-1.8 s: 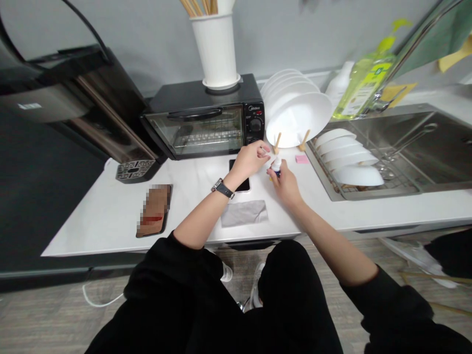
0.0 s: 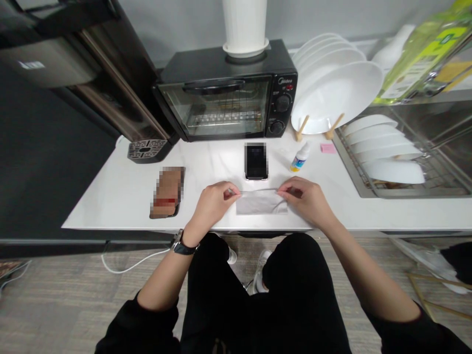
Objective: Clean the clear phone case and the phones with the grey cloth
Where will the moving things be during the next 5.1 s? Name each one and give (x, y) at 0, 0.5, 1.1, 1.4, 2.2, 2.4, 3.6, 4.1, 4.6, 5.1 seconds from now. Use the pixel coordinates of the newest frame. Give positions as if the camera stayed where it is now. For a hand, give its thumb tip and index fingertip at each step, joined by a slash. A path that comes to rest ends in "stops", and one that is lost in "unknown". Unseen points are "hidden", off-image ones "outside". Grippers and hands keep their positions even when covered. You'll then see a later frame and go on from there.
small white spray bottle with blue and yellow label: (300, 158) (300, 158) (300, 158) (300, 158) (300, 158) (300, 158) (300, 158) (288, 196) (280, 197) (271, 205)
grey cleaning cloth: (262, 202) (262, 201) (261, 204) (261, 211) (260, 212) (261, 210) (261, 206) stops
left hand: (238, 197)/(238, 196) (245, 195)/(245, 195) (247, 198)/(246, 201) (248, 234)/(245, 235) (243, 200)/(238, 198) (241, 196)/(238, 190) (257, 171)/(256, 147) (276, 181)/(280, 178) (246, 152)/(254, 151) (243, 150)/(252, 149)
right hand: (277, 191)/(279, 195) (277, 191)/(277, 189) (283, 195)/(281, 197) (285, 227)/(280, 229) (280, 196)/(283, 196) (277, 192)/(280, 187) (288, 163)/(307, 138) (280, 195)/(274, 175) (269, 201)/(260, 186) (269, 209)/(256, 203)

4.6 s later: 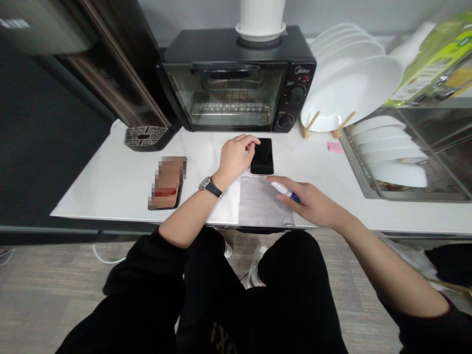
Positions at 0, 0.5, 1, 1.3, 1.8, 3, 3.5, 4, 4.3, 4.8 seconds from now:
small white spray bottle with blue and yellow label: (288, 194) (276, 201) (275, 195) (276, 200) (316, 144) stops
smartphone with black screen: (262, 155) (262, 155) (262, 155) (262, 155) (262, 155) (259, 149) (260, 136) (261, 147) stops
clear phone case: (262, 157) (262, 157) (262, 157) (262, 157) (262, 157) (259, 152) (260, 139) (261, 150) stops
right hand: (276, 198)/(265, 182) (273, 205)/(260, 199) (276, 200)/(262, 191) (276, 204)/(263, 195) (303, 151)/(322, 119) (266, 142)/(267, 144) (271, 133)/(269, 137) (273, 161)/(266, 134) stops

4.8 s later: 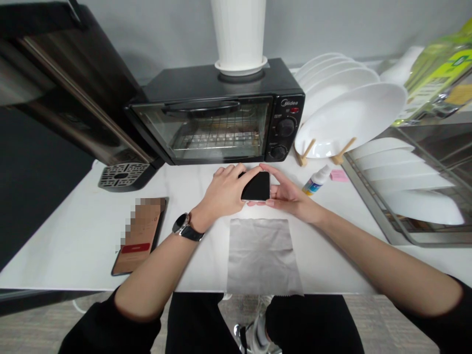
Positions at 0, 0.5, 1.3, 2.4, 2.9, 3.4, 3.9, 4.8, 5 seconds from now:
smartphone with black screen: (254, 186) (255, 187) (253, 191) (260, 194) (254, 187) (252, 185) (223, 160) (249, 181) (250, 182)
clear phone case: (254, 188) (256, 190) (255, 193) (262, 196) (259, 190) (264, 192) (257, 187) (256, 206) (256, 205)
left hand: (250, 195)/(260, 169) (255, 197)/(262, 169) (247, 196)/(257, 177) (249, 195)/(262, 176) (253, 199)/(259, 173) (266, 203)/(261, 173) (240, 170)/(226, 135) (261, 202)/(254, 168) (261, 201)/(255, 169)

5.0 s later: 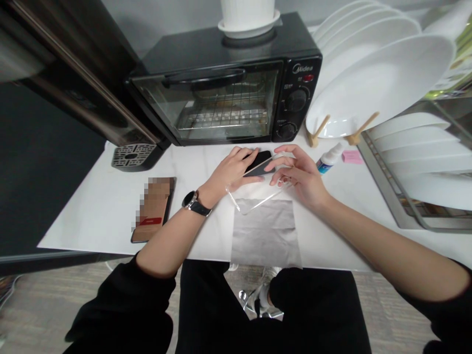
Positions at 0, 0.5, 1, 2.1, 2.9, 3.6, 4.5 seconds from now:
grey cleaning cloth: (265, 232) (265, 232) (265, 232) (281, 212) (258, 173) (268, 170) (241, 195)
smartphone with black screen: (255, 163) (254, 166) (242, 168) stops
clear phone case: (260, 185) (258, 180) (254, 178) (259, 174) (257, 178) (262, 182) (256, 169)
left hand: (266, 183)/(261, 150) (266, 182)/(264, 156) (251, 141)/(266, 147) (256, 153)/(279, 149) (252, 157)/(272, 152) (258, 160)/(275, 158) (245, 145)/(263, 136)
right hand: (279, 173)/(278, 154) (278, 171)/(278, 152) (271, 169)/(274, 147) (302, 197)/(305, 202) (264, 173)/(254, 171) (275, 160)/(267, 160) (248, 199)/(244, 199)

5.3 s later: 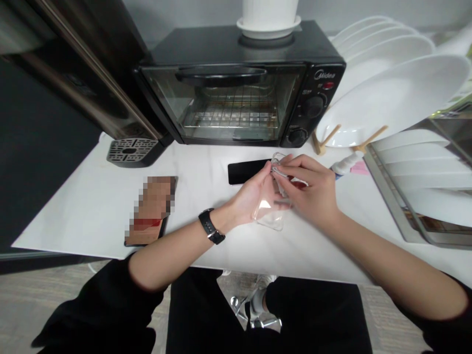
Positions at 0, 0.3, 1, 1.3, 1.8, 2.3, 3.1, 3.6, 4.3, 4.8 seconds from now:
grey cleaning cloth: (279, 171) (253, 202) (280, 166) (261, 196) (267, 187) (276, 179) (277, 175) (276, 180) (268, 187) (278, 184)
clear phone case: (271, 192) (264, 173) (275, 195) (269, 180) (262, 173) (276, 193) (271, 185) (278, 197) (262, 175) (275, 195)
left hand: (271, 162)/(295, 160) (251, 145)/(268, 137) (270, 161)/(294, 164) (259, 151)/(278, 143) (249, 148)/(266, 138) (267, 163)/(292, 160) (258, 155)/(275, 147) (268, 167)/(295, 165) (250, 149)/(263, 138) (269, 164)/(290, 159)
right hand: (277, 173)/(270, 171) (260, 208)/(253, 210) (284, 165)/(277, 163) (262, 197)/(254, 197) (272, 184)/(268, 187) (274, 176)/(267, 174) (283, 173)/(277, 177) (275, 180)/(268, 179) (275, 185)/(271, 190) (275, 179)/(269, 180)

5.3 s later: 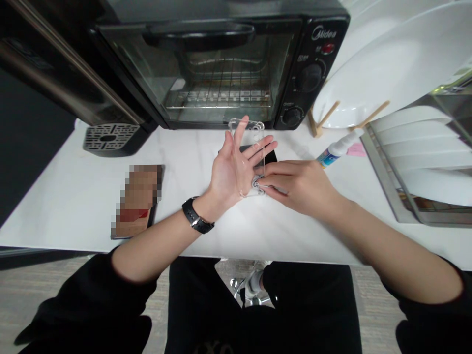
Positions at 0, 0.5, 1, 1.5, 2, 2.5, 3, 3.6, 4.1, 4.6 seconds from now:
grey cleaning cloth: (257, 183) (280, 157) (246, 191) (263, 176) (258, 173) (254, 186) (275, 154) (249, 192) (275, 163) (253, 189)
clear phone case: (249, 157) (268, 177) (257, 164) (257, 163) (262, 175) (251, 157) (268, 183) (254, 160) (263, 176) (263, 176)
left hand: (229, 127)/(247, 117) (261, 141)/(282, 138) (242, 134)/(262, 126) (245, 133)/(262, 126) (256, 143)/(278, 138) (235, 128)/(254, 122) (263, 147)/(289, 151) (233, 129)/(253, 122) (253, 141)/(273, 139) (253, 143)/(276, 139)
right hand: (259, 185)/(259, 191) (281, 150)/(276, 153) (250, 195)/(245, 195) (269, 168)/(267, 175) (258, 177)/(250, 174) (260, 184)/(255, 192) (279, 152)/(271, 150) (256, 193)/(250, 196) (275, 158)/(271, 162) (254, 187)/(250, 188)

